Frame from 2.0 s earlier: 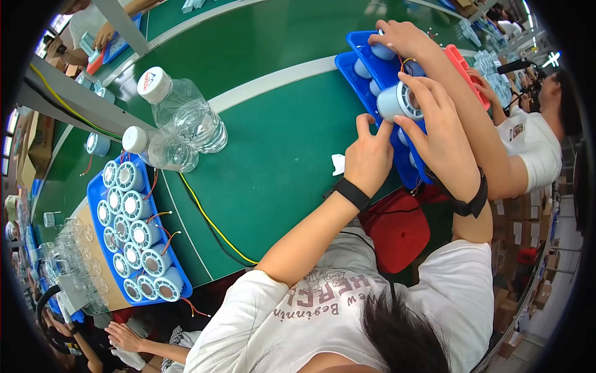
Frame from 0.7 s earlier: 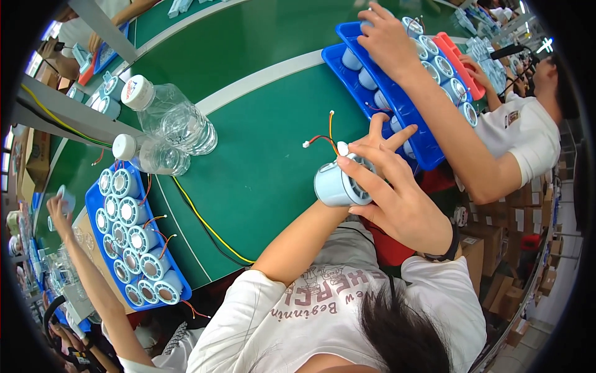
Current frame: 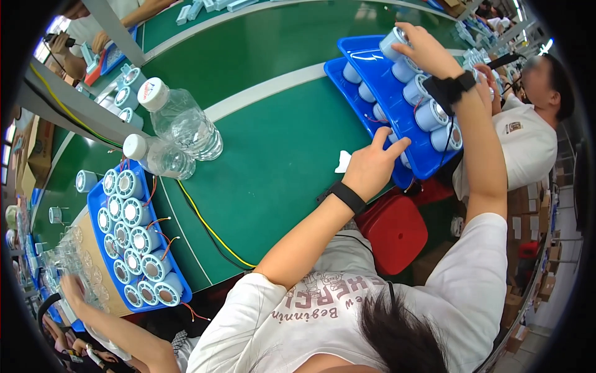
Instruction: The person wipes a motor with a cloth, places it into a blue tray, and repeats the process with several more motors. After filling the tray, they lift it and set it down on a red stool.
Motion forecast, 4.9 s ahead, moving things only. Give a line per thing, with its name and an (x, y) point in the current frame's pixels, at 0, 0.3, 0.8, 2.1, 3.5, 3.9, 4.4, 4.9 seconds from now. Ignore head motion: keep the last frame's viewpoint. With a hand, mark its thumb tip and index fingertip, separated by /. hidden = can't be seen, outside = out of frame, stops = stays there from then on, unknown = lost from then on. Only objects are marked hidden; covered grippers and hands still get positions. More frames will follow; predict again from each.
light blue motor: (395, 43) (391, 49) (381, 51) (381, 51) (381, 51) (381, 51) (381, 51) hidden
light blue motor: (130, 119) (130, 119) (130, 119) (130, 119) (235, 49) (367, 85) (381, 108) (368, 122)
left hand: (386, 157)/(405, 142) (402, 162)/(408, 146) (401, 166)/(406, 151) (393, 156)/(401, 151) (387, 146)/(393, 134) (367, 121)/(365, 110) (360, 119)/(350, 103) (389, 170)/(331, 104)
right hand: (396, 45)/(399, 24) (388, 49)/(393, 33) (430, 52)/(437, 69) (419, 114)/(431, 104) (253, 60)/(224, 36) (394, 125)/(370, 45) (399, 118)/(395, 104) (398, 96)/(401, 48)

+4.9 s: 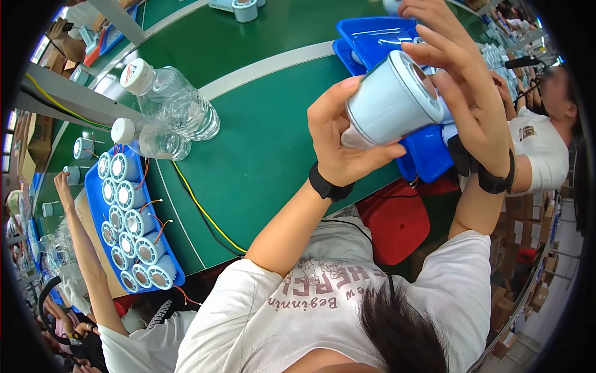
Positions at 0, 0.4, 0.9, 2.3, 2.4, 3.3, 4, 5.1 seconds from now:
blue plastic tray: (391, 47) (391, 47) (391, 47) (391, 47) (391, 47) (391, 47) (448, 113) (465, 157)
white wiping cloth: (354, 138) (362, 120) hidden hidden hidden hidden hidden (409, 194)
light blue motor: (393, 99) (392, 83) (405, 18) (403, 205) stops
light blue motor: (138, 99) (138, 99) (138, 99) (222, 45) (235, 12) hidden hidden hidden
left hand: (405, 157)/(346, 79) (402, 118)/(369, 74) (419, 153)/(415, 136) (392, 123)/(389, 107) (404, 130)/(403, 113) (407, 132)/(407, 119) (405, 96)/(385, 84) (435, 167)/(415, 130)
right hand: (423, 77)/(428, 26) (412, 99)/(410, 48) (401, 14)/(418, 10) (246, 56)/(225, 31) (271, 29)/outside (453, 46)/(459, 32) (445, 155)/(445, 158) (468, 209)/(474, 197)

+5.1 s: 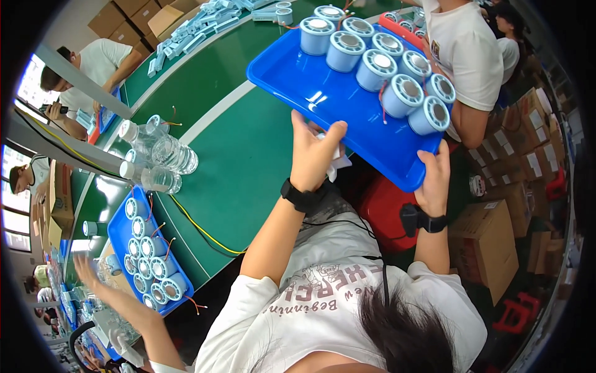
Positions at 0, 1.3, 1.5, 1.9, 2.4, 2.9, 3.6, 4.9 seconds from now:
blue plastic tray: (349, 98) (408, 221) (403, 214) (402, 213) (380, 212) stops
white wiping cloth: (335, 159) hidden hidden hidden hidden hidden (244, 228) (247, 194)
light blue motor: (156, 125) (156, 125) (156, 125) (156, 125) (156, 125) (156, 125) (156, 125) (277, 157)
left hand: (342, 123)/(318, 105) (369, 212)/(368, 207) (365, 208)/(363, 201) (367, 202)/(354, 193) (340, 187)/(331, 165) (284, 220)/(289, 201) (247, 193)/(258, 177) (208, 160)/(252, 135)
right hand: (422, 151)/(425, 136) (431, 253)/(437, 241) (427, 243)/(432, 233) (433, 247)/(434, 244) (381, 237)/(364, 213) (279, 77)/(275, 77) (284, 64)/(284, 70) (260, 186)/(251, 135)

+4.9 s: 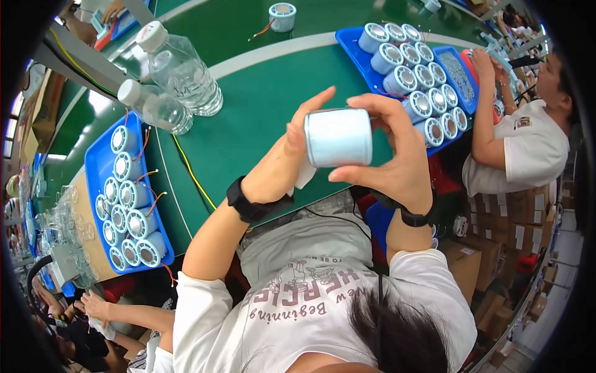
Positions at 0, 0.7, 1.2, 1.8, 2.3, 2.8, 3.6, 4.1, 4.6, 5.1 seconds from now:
white wiping cloth: (304, 174) (292, 168) (288, 156) (291, 164) (291, 165) (287, 162) (287, 137) (298, 162) (293, 149) (294, 155)
light blue motor: (338, 137) (326, 137) (352, 57) (358, 46) stops
light blue motor: (282, 17) (282, 17) (282, 17) (282, 17) (328, 13) (232, 76) (323, 107) (329, 124) (378, 67) (374, 68)
left hand: (282, 113)/(323, 99) (294, 127)/(321, 126) (286, 102)/(308, 109) (297, 113)/(318, 119) (293, 115)/(317, 121) (275, 100)/(315, 108) (324, 149)/(303, 100) (315, 129)/(315, 122) (288, 99)/(297, 100) (290, 104)/(305, 107)
right hand: (331, 174)/(349, 106) (334, 179)/(349, 106) (346, 78)/(367, 58) (348, 36)/(371, 19) (342, 20)/outside (350, 80)/(311, 40) (355, 141)/(337, 69) (346, 115)/(344, 110) (370, 81)/(395, 73) (362, 45)/(382, 25)

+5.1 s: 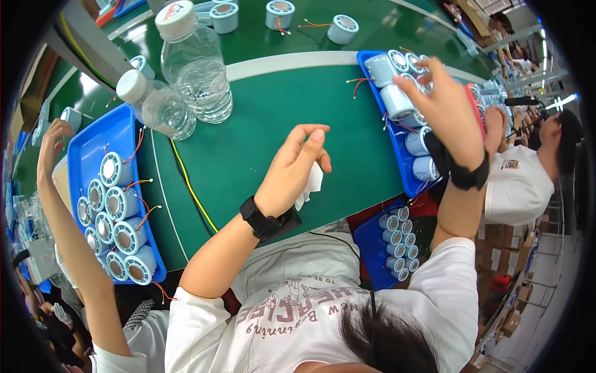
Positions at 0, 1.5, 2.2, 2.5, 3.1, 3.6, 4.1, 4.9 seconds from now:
white wiping cloth: (311, 184) (319, 176) (315, 187) (317, 188) (311, 191) (310, 194) (325, 174) (323, 169)
light blue motor: (343, 29) (377, 161) (403, 132) (413, 131) stops
light blue motor: (279, 14) (279, 14) (279, 14) (279, 14) (279, 14) (365, 11) (376, 147) (416, 165)
left hand: (317, 129)/(326, 131) (357, 183)/(353, 133) (330, 133)/(342, 157) (333, 136)/(343, 156) (333, 139)/(343, 155) (327, 144)/(339, 151) (360, 169)/(347, 117) (351, 173)/(359, 142)
right hand: (397, 77)/(418, 59) (396, 187)/(384, 133) (391, 150)/(416, 131) (403, 141)/(434, 131) (411, 15)/(409, 14) (370, 24)/(365, 4) (393, 186)/(377, 108) (405, 186)/(430, 166)

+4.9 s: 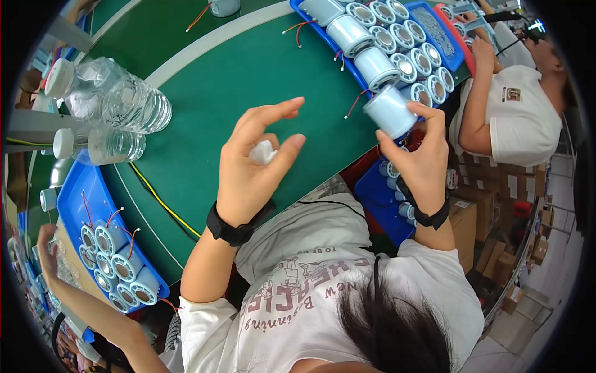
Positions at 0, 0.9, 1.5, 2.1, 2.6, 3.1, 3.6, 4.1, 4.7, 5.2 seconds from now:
white wiping cloth: (264, 152) (263, 153) (247, 160) (283, 198) (287, 186) (293, 174) (280, 167) (285, 174) (281, 177) (275, 195)
light blue motor: (390, 112) (401, 106) stops
light blue motor: (223, 6) (223, 6) outside (334, 141) (353, 163) (419, 168) (383, 175) (378, 178) stops
left hand: (302, 145)/(300, 105) (288, 138)/(289, 111) (277, 143)/(250, 96) (318, 184)/(314, 128) (335, 203)/(327, 126) (286, 119)/(316, 114) (269, 109)/(301, 106) (281, 119)/(309, 114) (281, 125)/(307, 121) (290, 136)/(314, 135)

